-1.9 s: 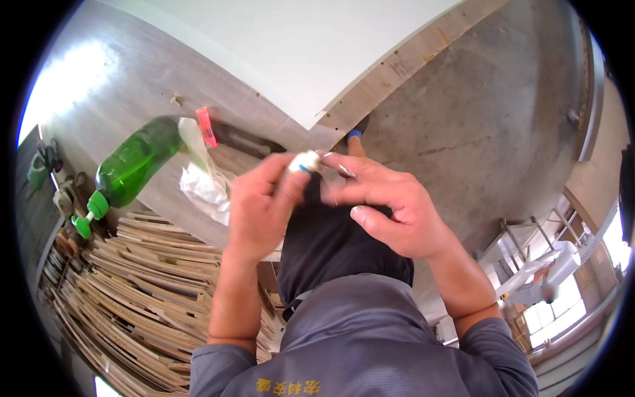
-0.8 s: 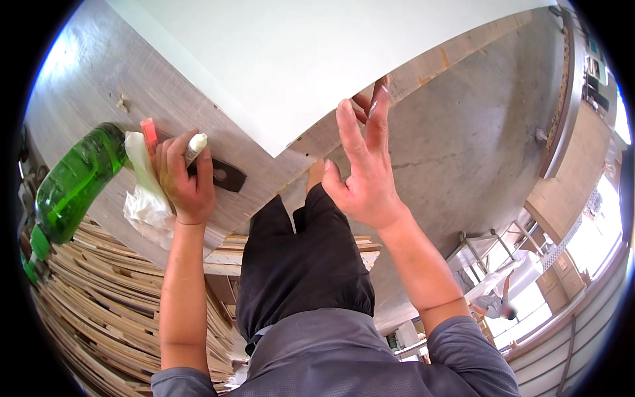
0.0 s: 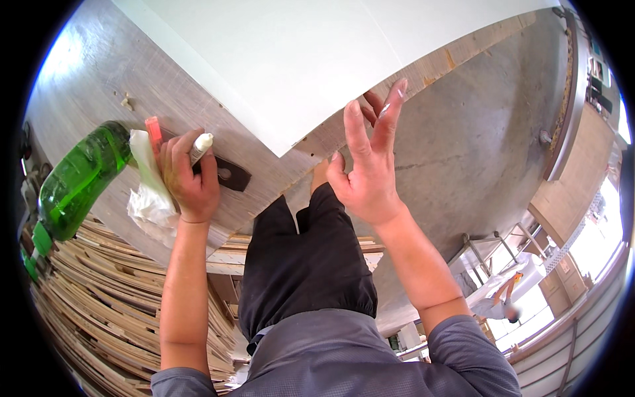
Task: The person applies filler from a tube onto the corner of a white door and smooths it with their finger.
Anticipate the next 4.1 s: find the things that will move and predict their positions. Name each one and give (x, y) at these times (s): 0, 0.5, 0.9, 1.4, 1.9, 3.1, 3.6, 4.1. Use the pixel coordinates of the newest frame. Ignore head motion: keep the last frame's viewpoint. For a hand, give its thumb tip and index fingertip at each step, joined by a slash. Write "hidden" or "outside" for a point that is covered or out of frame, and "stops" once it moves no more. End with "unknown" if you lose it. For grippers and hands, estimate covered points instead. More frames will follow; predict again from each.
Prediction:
small white filler tube: (200, 147) (201, 147) (201, 147) (202, 147) (202, 146) (201, 145) (204, 143) (225, 151)
left hand: (206, 143)/(201, 130) (206, 144)/(200, 131) (208, 145)/(201, 131) (208, 145)/(202, 131) (208, 144)/(203, 130) (207, 143)/(203, 130) (210, 142)/(204, 128) (235, 154)/(226, 138)
right hand: (345, 148)/(343, 101) (333, 156)/(315, 125) (339, 149)/(324, 115) (328, 161)/(298, 136) (341, 149)/(321, 115) (319, 163)/(285, 137) (323, 161)/(289, 138) (278, 215)/(256, 153)

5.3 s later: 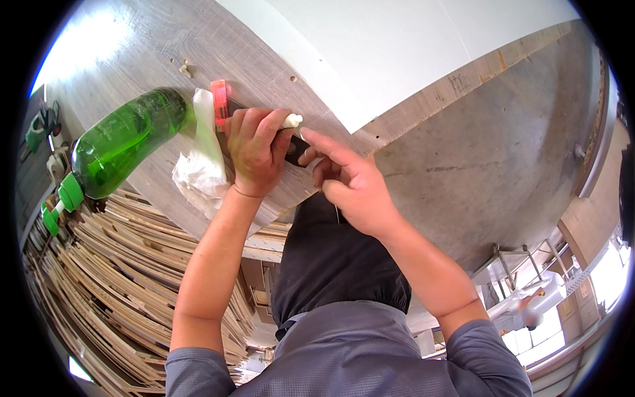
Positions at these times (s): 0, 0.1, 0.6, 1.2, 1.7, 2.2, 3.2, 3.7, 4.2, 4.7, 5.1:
right hand: (328, 186)/(305, 128) (338, 196)/(312, 136) (400, 165)/(378, 124) (394, 164)/(365, 125) (378, 181)/(367, 132) (392, 159)/(375, 111) (389, 155)/(373, 111) (411, 137)/(407, 88) (399, 152)/(387, 104) (411, 134)/(410, 81) (418, 128)/(424, 74)

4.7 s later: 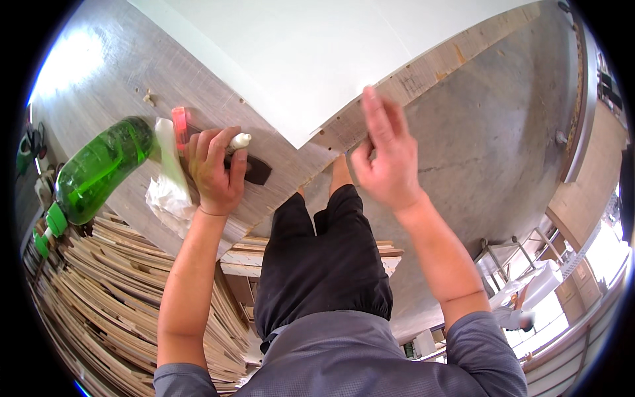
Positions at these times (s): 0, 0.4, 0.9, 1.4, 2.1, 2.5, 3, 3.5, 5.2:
right hand: (365, 142)/(352, 89) (373, 135)/(367, 80) (353, 170)/(319, 140) (379, 145)/(412, 77) (362, 160)/(374, 94) (324, 182)/(298, 157) (311, 174)/(279, 164) (316, 177)/(283, 163) (332, 173)/(291, 150)

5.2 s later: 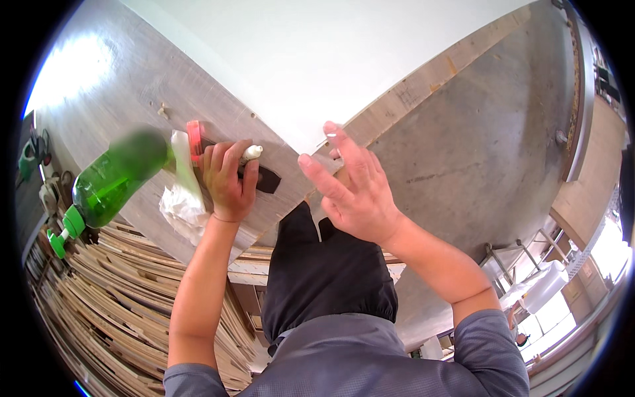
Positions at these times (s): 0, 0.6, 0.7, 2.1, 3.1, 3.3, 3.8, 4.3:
right hand: (336, 181)/(300, 161) (314, 213)/(281, 202) (316, 210)/(283, 198) (343, 164)/(315, 145) (343, 164)/(316, 146) (344, 164)/(317, 144) (346, 164)/(321, 143) (339, 164)/(313, 148)

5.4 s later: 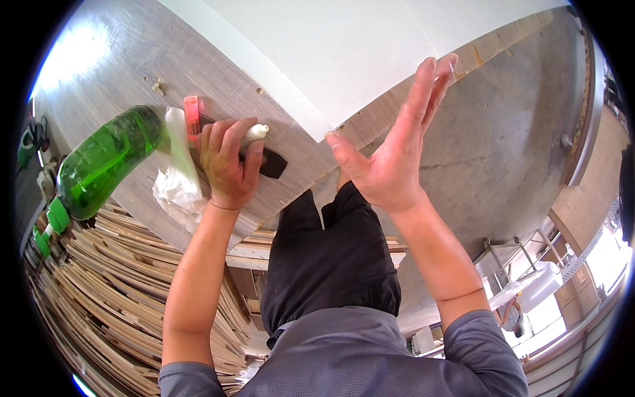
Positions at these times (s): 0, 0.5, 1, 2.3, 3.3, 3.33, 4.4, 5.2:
small white filler tube: (255, 133) (255, 134) (255, 133) (255, 133) (256, 133) (255, 134) (243, 139) (253, 133)
left hand: (260, 137)/(255, 119) (260, 138)/(254, 120) (259, 138)/(253, 119) (259, 138)/(255, 120) (261, 138)/(256, 119) (260, 138)/(255, 120) (249, 144)/(242, 125) (258, 136)/(256, 120)
right hand: (327, 136)/(428, 60) (333, 130)/(436, 57) (345, 120)/(434, 69) (323, 143)/(425, 83) (312, 208)/(310, 154) (316, 201)/(323, 142) (340, 169)/(413, 102) (307, 203)/(394, 118)

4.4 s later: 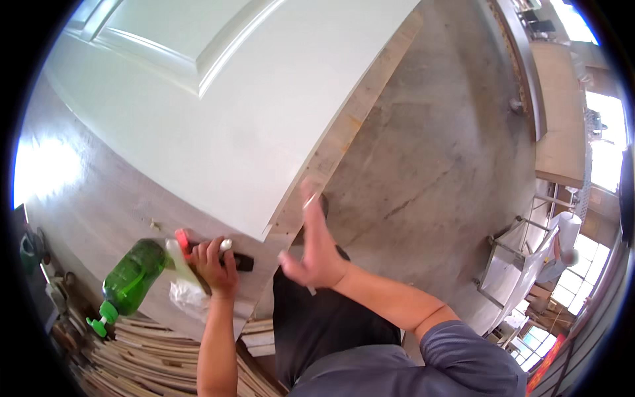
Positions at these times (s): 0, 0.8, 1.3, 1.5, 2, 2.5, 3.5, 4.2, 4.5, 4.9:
small white filler tube: (224, 246) (229, 241) (231, 241) (230, 241) (227, 244) (174, 152) outside hidden hidden hidden
left hand: (229, 249)/(221, 237) (233, 242)/(228, 232) (235, 243)/(229, 232) (235, 244)/(228, 232) (230, 247)/(224, 234) (172, 156)/(167, 138) outside outside stops
right hand: (284, 251)/(306, 196) (271, 278)/(302, 210) (260, 301)/(283, 237) (268, 258)/(327, 214) (248, 266)/(237, 212) (259, 146)/(246, 73) (398, 10)/outside (406, 8)/outside (411, 5)/outside (409, 4)/outside

